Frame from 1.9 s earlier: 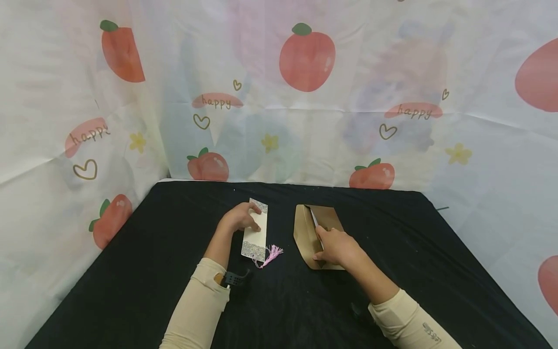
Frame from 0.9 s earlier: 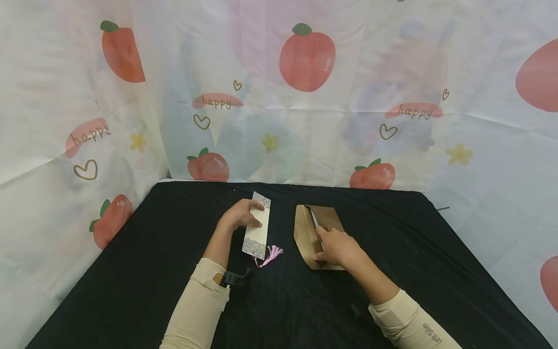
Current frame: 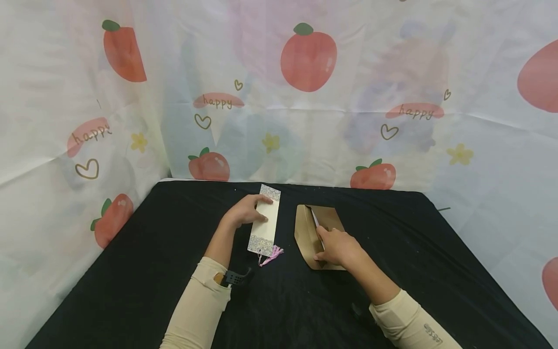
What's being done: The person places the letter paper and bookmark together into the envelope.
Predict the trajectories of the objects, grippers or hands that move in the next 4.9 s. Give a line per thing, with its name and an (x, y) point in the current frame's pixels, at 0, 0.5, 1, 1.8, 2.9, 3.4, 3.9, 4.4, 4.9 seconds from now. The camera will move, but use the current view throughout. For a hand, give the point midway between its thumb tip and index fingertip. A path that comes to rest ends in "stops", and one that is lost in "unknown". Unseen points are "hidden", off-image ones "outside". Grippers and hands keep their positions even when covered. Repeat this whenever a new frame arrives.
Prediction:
cream bookmark with pink tassel: (265, 220) (267, 220) (268, 220) (274, 218) (281, 225) (283, 226) (286, 227) (290, 233) (293, 234)
left hand: (279, 210) (282, 208) (282, 209) (286, 208) (293, 213) (294, 215) (295, 217) (300, 222) (304, 223)

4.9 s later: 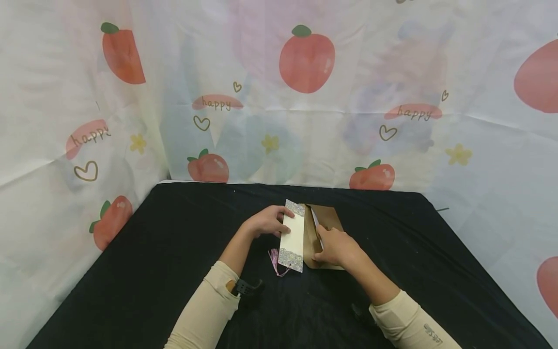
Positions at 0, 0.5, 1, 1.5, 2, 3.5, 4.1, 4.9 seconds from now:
cream bookmark with pink tassel: (292, 235) (294, 236) (296, 235) (298, 234) (299, 234) (301, 233) stops

